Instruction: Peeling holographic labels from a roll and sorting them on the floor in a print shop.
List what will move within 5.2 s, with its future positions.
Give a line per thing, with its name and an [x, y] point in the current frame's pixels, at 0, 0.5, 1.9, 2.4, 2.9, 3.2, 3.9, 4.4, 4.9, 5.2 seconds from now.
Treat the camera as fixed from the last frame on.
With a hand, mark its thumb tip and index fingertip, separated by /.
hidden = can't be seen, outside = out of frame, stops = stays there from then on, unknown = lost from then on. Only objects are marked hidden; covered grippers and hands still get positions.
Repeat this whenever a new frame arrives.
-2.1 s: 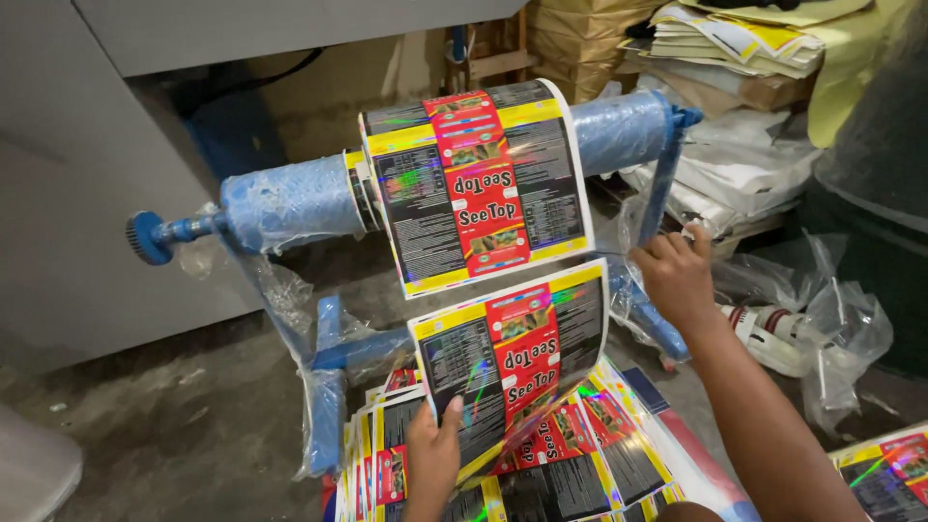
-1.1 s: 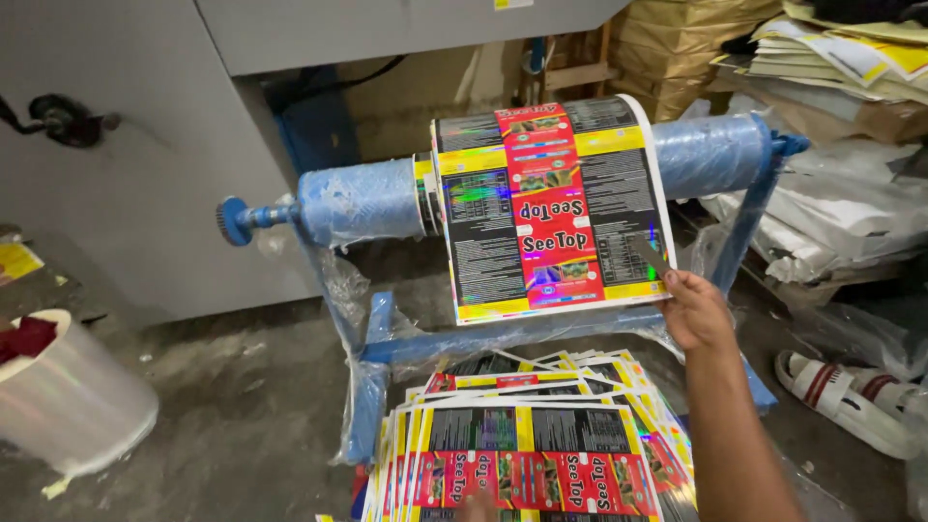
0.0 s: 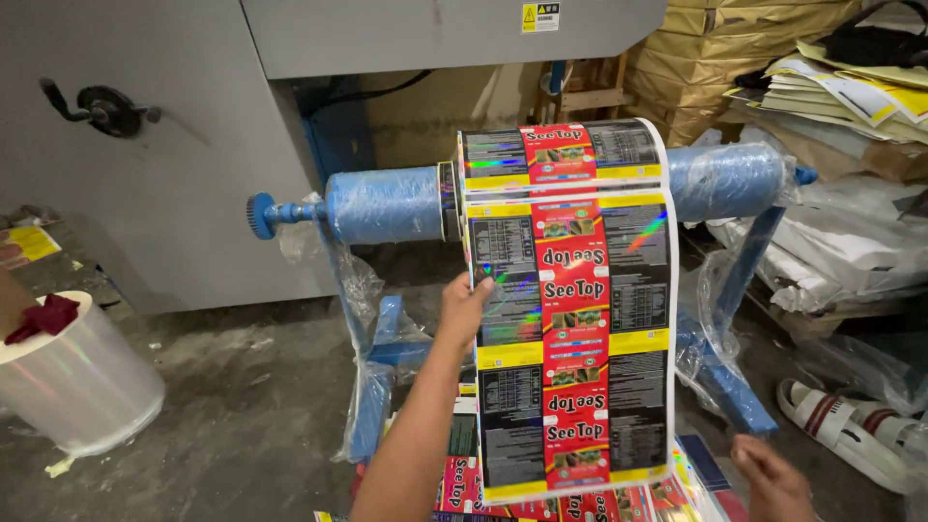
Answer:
roll of holographic SeeTop labels: [560, 167] [563, 191] [563, 191] [563, 191] [568, 184] [572, 166] [565, 166] [563, 198] stops
small cutting blade: [729, 435] [557, 298] [667, 282] [701, 247] [671, 249] [695, 311] [742, 446] [586, 314] hidden hidden
holographic SeeTop label sheet: [574, 345] [549, 364] [563, 376] [560, 458] [558, 514] stops
holographic SeeTop label sheet: hidden hidden hidden hidden hidden [585, 244] [582, 349] [578, 388] [516, 393] [504, 393]
left hand: [492, 283]/[497, 278] [501, 352]/[507, 352] [500, 392]/[506, 389] unknown
right hand: [738, 455]/[730, 445] [565, 301]/[566, 292] [687, 292]/[679, 289] [718, 265]/[720, 264] [691, 271]/[685, 270] [710, 331]/[699, 334] [761, 474]/[750, 473] [615, 328]/[619, 317] [520, 300]/[511, 300] [520, 303]/[509, 300]

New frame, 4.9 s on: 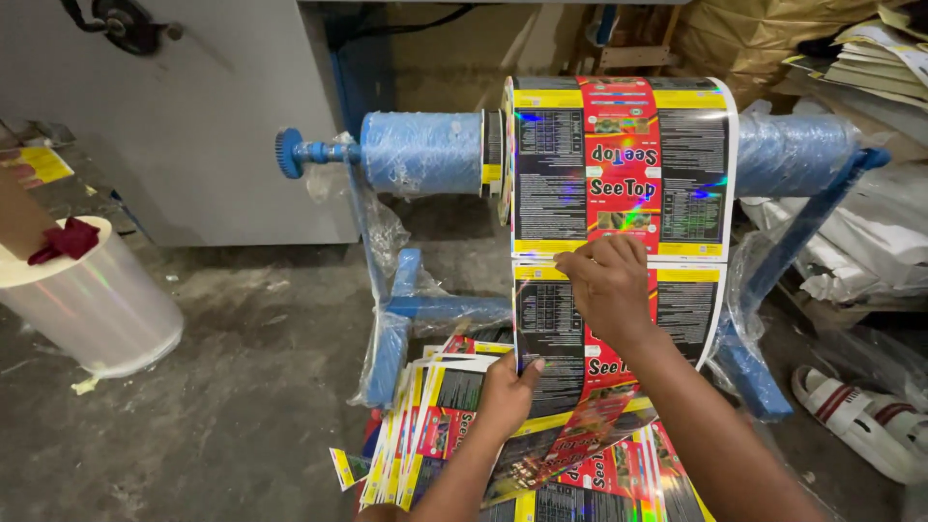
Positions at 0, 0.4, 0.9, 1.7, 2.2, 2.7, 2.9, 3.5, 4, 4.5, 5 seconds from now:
roll of holographic SeeTop labels: [619, 162] [619, 162] [619, 162] [619, 162] [619, 162] [624, 143] [633, 136] [632, 116] [622, 138] [615, 170] [615, 170]
small cutting blade: hidden hidden hidden [775, 273] [735, 222] [723, 239] [733, 269] [722, 425] [735, 392] [561, 257] hidden
holographic SeeTop label sheet: [609, 370] [596, 367] [612, 350] [726, 339] [601, 418] [552, 449] stops
holographic SeeTop label sheet: hidden hidden hidden hidden hidden hidden [615, 217] [616, 273] [596, 320] [600, 345] [612, 384]
right hand: [569, 266]/[561, 265] [568, 269]/[557, 265] [646, 285]/[634, 271] [791, 285]/[773, 274] [754, 243]/[753, 240] [732, 261]/[725, 259] [743, 293]/[733, 292] [733, 439]/[721, 431] [760, 415]/[749, 406] [587, 266]/[578, 258] [559, 273]/[549, 272]

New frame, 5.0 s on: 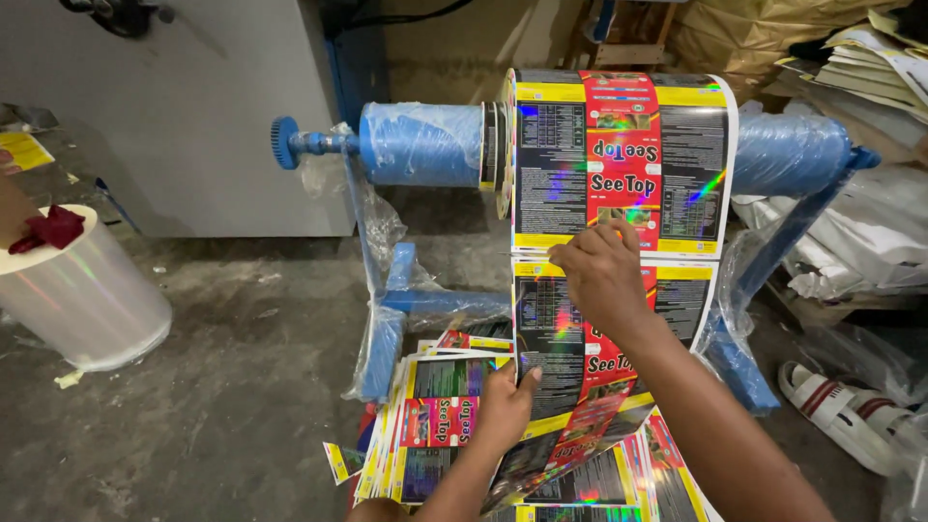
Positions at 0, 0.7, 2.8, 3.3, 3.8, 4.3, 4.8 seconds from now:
roll of holographic SeeTop labels: [621, 160] [621, 160] [588, 144] [586, 129] [594, 114] [602, 147] [602, 147]
small cutting blade: hidden hidden [718, 230] [720, 342] [727, 409] hidden hidden
holographic SeeTop label sheet: [609, 370] [603, 367] [544, 440] stops
holographic SeeTop label sheet: hidden hidden hidden [590, 245] [588, 300] [579, 324] [589, 368]
right hand: [563, 257]/[554, 256] [648, 284]/[632, 273] [727, 245]/[716, 244] [721, 362]/[716, 360] [733, 426]/[726, 418] [591, 253]/[585, 248] [560, 239]/[547, 241]

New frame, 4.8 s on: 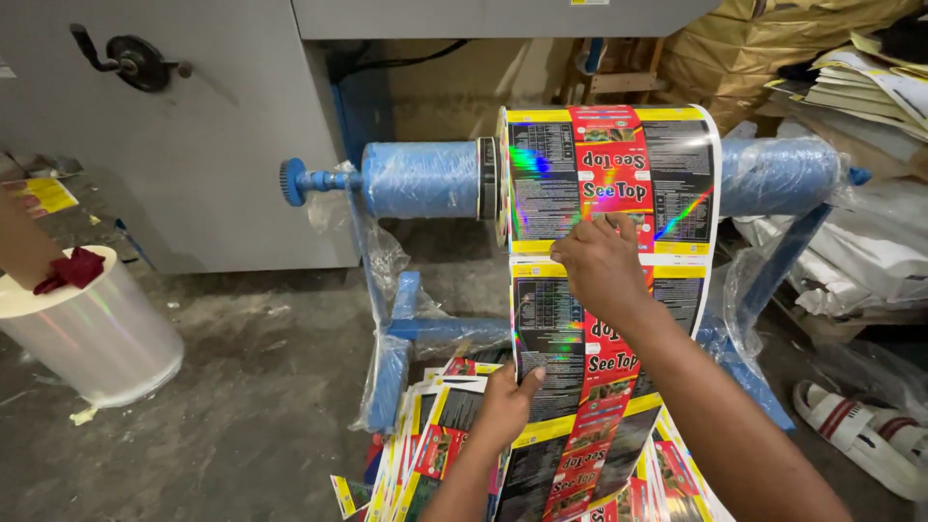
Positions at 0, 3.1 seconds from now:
holographic SeeTop label sheet: [602, 384] [647, 483]
right hand: [567, 254]/[555, 256] outside

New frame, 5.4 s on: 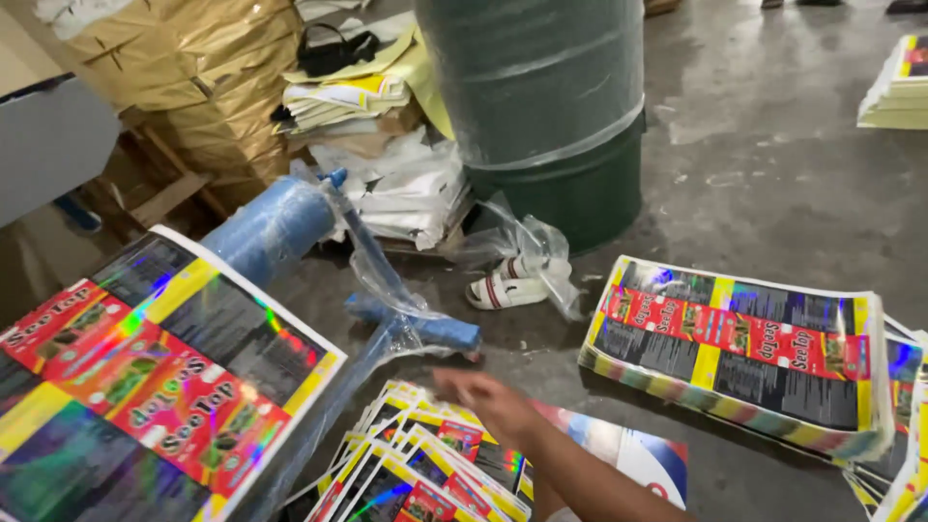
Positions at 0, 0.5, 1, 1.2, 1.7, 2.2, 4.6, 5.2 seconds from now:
roll of holographic SeeTop labels: [102, 348] [100, 312] [100, 307] [90, 333] [103, 362] [103, 362] [163, 314] [115, 298]
small cutting blade: hidden [379, 364] [462, 414] [464, 406] outside hidden [326, 305] [413, 379]
holographic SeeTop label sheet: hidden [248, 392] [314, 438] [316, 485] outside outside outside outside
holographic SeeTop label sheet: hidden hidden hidden hidden hidden hidden [234, 356] [246, 383]
right hand: [462, 394]/[444, 382] [400, 367]/[394, 367] [474, 413]/[468, 415] [483, 408]/[478, 407] [160, 504]/[146, 512] [136, 507]/outside [339, 309]/[336, 311] [431, 386]/[430, 385]

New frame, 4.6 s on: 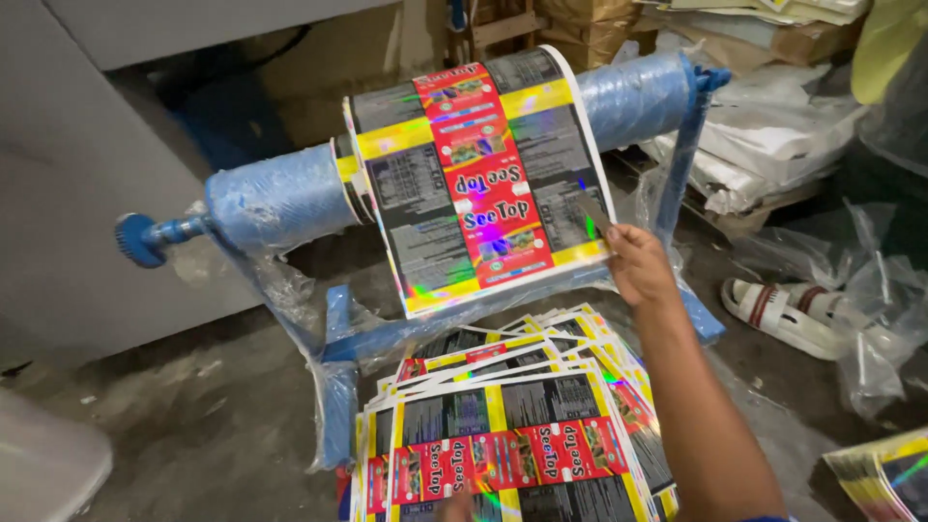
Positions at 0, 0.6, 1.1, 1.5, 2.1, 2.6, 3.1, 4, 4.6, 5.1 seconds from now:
roll of holographic SeeTop labels: [467, 152] [454, 121] [470, 115] [466, 140] [472, 164] [472, 164] [472, 164] [478, 162] [456, 147] [465, 160]
small cutting blade: [602, 220] [630, 337] [669, 387] [590, 308] [614, 268] [639, 355] [611, 237] [618, 227] [651, 389] [684, 399]
holographic SeeTop label sheet: [493, 218] [495, 260] [499, 332] [480, 371] [515, 401] [533, 485] [501, 515] [513, 517] stops
holographic SeeTop label sheet: hidden hidden hidden hidden hidden hidden hidden [503, 211] [504, 287] [512, 360]
left hand: [430, 465]/[442, 457] [386, 237]/[396, 235] [415, 273]/[421, 271] [430, 335]/[437, 330] [442, 379]/[449, 376] [458, 476]/[460, 471] [460, 510]/[461, 514] [447, 467]/[454, 484] [392, 264]/[402, 262] [429, 350]/[434, 347]
right hand: [612, 231]/[607, 231] [645, 356]/[643, 353] [690, 404]/[683, 398] [623, 332]/[621, 320] [623, 277]/[621, 280] [649, 370]/[649, 374] [624, 244]/[626, 245] [631, 249]/[630, 251] [662, 403]/[661, 409] [695, 423]/[689, 414]

